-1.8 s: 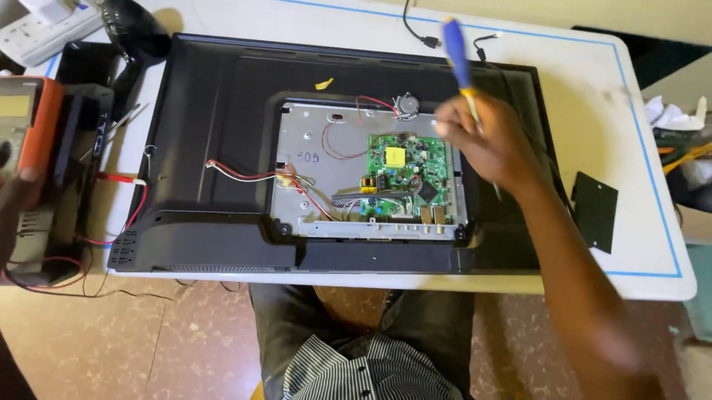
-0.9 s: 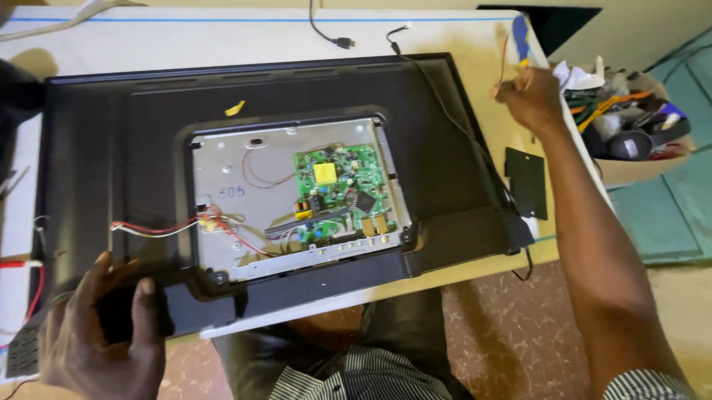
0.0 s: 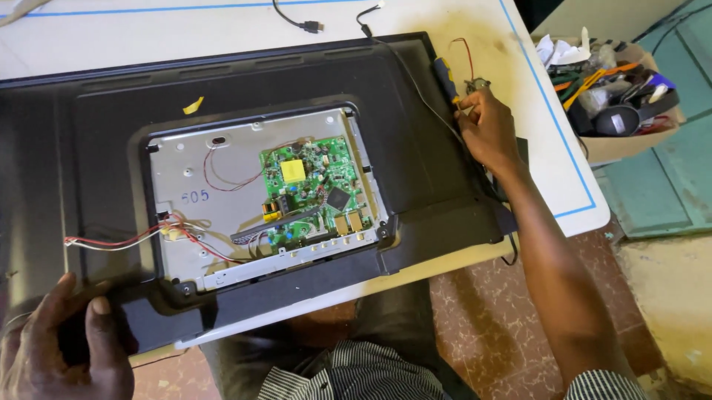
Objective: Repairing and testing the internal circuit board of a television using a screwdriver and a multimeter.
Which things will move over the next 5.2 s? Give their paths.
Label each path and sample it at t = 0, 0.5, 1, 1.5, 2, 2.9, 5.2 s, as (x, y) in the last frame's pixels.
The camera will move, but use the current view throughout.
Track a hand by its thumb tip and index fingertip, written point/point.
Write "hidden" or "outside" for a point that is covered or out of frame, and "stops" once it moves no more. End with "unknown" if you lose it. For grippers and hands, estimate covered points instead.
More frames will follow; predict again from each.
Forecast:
black power cord with white connector: (432, 110) (432, 110) (432, 110) (432, 110) (446, 145) (409, 318) (565, 195)
left hand: (97, 301)/(67, 277) (101, 304)/(69, 279) (77, 311)/(78, 312) (523, 223)/(513, 196) outside/(384, 374) (319, 266)/(342, 236) unknown
right hand: (457, 112)/(462, 108) (471, 100)/(475, 100) (526, 154)/(524, 154) (435, 181)/(433, 180) (447, 158)/(449, 153) (417, 324)/(407, 319) outside

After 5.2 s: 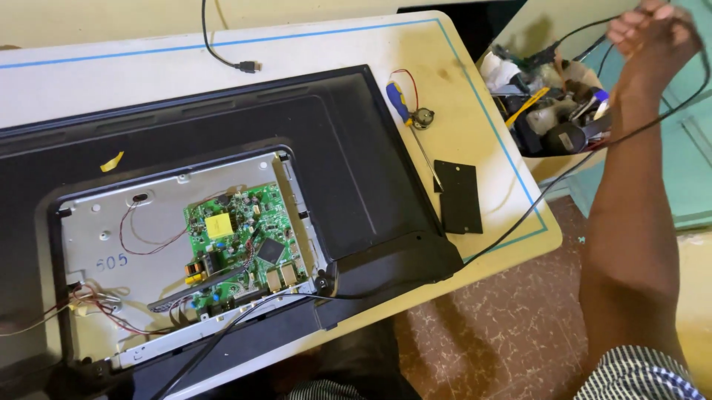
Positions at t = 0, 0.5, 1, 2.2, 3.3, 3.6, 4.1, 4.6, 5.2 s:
black power cord with white connector: (523, 217) (471, 284) outside (250, 362) (230, 342) (246, 331) (247, 343) stops

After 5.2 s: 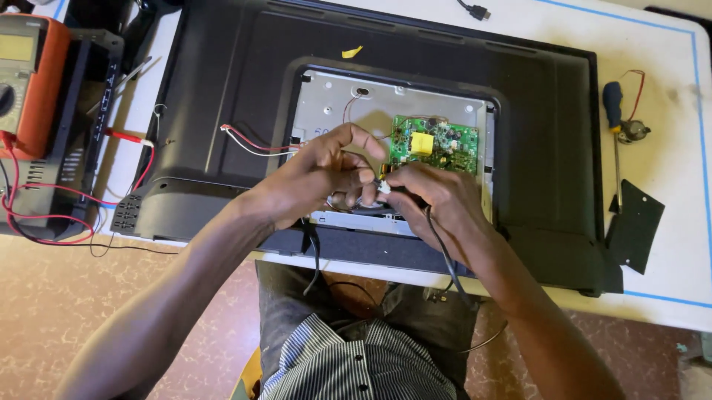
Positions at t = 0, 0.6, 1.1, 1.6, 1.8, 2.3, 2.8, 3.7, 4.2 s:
black power cord with white connector: (445, 250) (426, 252) (479, 222) (491, 214) (490, 213) (491, 213) (492, 213) (492, 208) (497, 207)
left hand: (367, 178)/(383, 156) (367, 181)/(370, 178) (356, 185)/(346, 185) (357, 186)/(348, 185) (358, 186)/(349, 185) (359, 187)/(350, 186) (356, 186)/(348, 186) (367, 191)/(360, 192) (372, 191)/(363, 186)
right hand: (391, 188)/(384, 176) (393, 182)/(377, 177) (407, 190)/(395, 167) (411, 185)/(402, 158) (409, 186)/(403, 160) stops

